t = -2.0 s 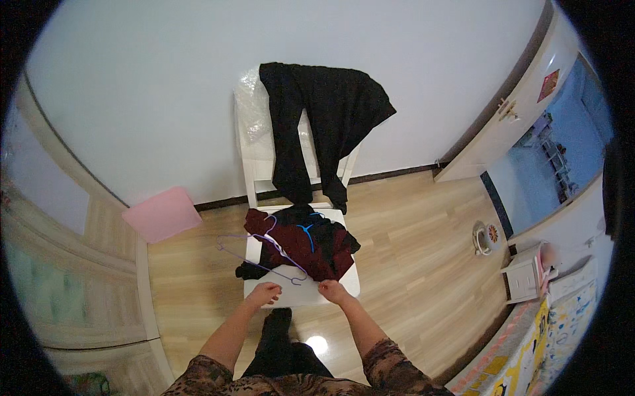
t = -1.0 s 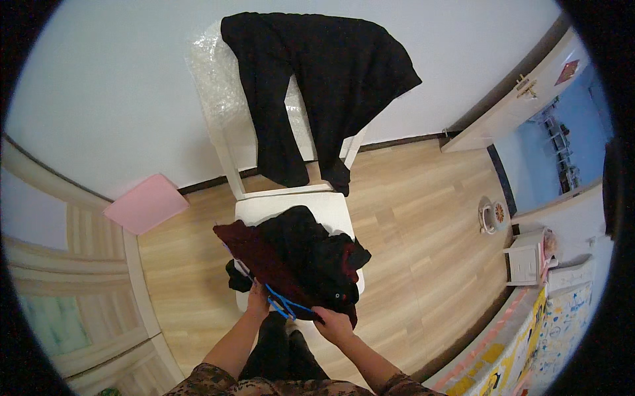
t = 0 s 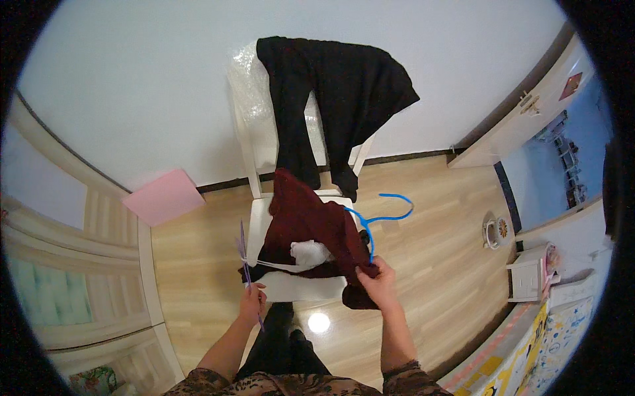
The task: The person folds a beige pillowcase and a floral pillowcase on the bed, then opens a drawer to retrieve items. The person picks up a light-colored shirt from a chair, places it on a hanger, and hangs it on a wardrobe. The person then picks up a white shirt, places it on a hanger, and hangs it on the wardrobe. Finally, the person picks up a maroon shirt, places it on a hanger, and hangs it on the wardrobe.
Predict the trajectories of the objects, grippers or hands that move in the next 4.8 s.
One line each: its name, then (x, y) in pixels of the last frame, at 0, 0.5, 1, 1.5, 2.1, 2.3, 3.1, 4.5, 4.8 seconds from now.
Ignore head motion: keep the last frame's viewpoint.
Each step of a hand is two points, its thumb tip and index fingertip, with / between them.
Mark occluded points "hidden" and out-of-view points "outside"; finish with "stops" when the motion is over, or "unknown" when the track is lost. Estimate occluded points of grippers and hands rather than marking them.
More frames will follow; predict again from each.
maroon shirt on blue hanger: (317, 228) (345, 228) (332, 224) (298, 238) (306, 233) (302, 231) (287, 226) (450, 245) (467, 232)
purple hanger: (248, 269) (256, 224) (191, 194) (217, 217) (248, 207) (243, 211) (202, 211) (288, 226) (299, 229)
white camisole: (308, 254) (303, 264) (271, 277) (251, 267) (263, 261) (261, 263) (245, 256) (267, 269) (280, 259)
left hand: (254, 283)/(263, 288) (266, 282)/(275, 283) (222, 257)/(236, 249) (230, 253)/(240, 259) (250, 242)/(259, 249) (246, 247)/(254, 252) (212, 244)/(222, 249) (297, 238)/(301, 241) (305, 250)/(302, 251)
right hand: (358, 268)/(363, 263) (391, 268)/(396, 268) (364, 260)/(374, 254) (310, 272)/(320, 263) (322, 258)/(332, 254) (319, 256)/(330, 250) (298, 276)/(306, 270) (490, 323)/(508, 308) (489, 306)/(505, 298)

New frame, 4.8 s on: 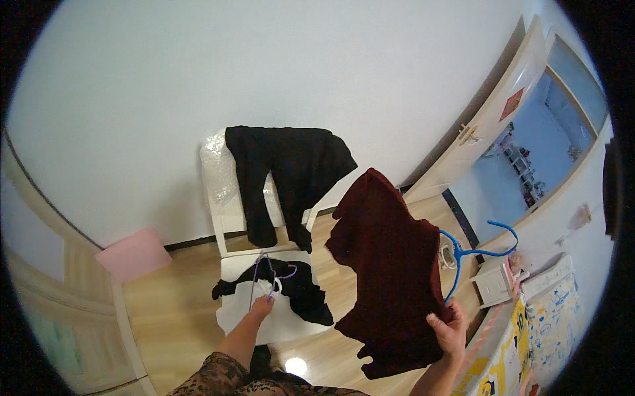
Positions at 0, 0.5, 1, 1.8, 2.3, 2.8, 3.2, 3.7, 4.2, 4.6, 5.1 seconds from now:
maroon shirt on blue hanger: (389, 272) (359, 282) (319, 361) hidden hidden hidden hidden hidden hidden hidden hidden
purple hanger: (266, 282) (269, 305) stops
white camisole: (253, 309) (255, 326) stops
left hand: (274, 299)/(271, 300) (270, 258)/(267, 250) (260, 352)/(242, 356) unknown
right hand: (426, 317)/(440, 309) (409, 319)/(417, 308) (396, 343)/(387, 332) unknown

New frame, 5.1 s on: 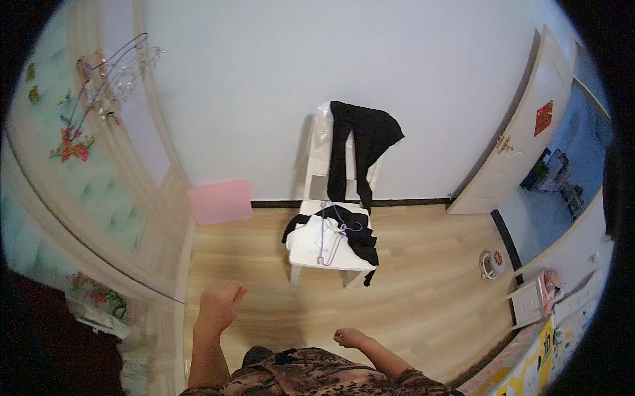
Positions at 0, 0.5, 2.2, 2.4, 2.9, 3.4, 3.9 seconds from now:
purple hanger: (331, 234) (331, 234) (353, 254) (364, 256) (388, 254) (374, 207) (383, 170)
white camisole: (316, 241) (316, 241) (335, 246) (344, 247) (351, 243) (354, 221) (353, 203)
small black garment: (352, 230) (352, 230) (352, 230) (349, 227) (347, 207) (343, 189) (344, 179)
left hand: (245, 291)/(238, 291) (282, 249)/(276, 248) (333, 229)/(330, 227) (350, 229)/(346, 225) (332, 199)/(337, 199) (361, 205)/(357, 195) (337, 186)/(338, 190)
right hand: (332, 338)/(335, 337) (332, 292)/(333, 297) (358, 259)/(363, 264) (369, 262)/(373, 267) (391, 257)/(384, 263) (369, 202)/(368, 208) (380, 162)/(382, 165)

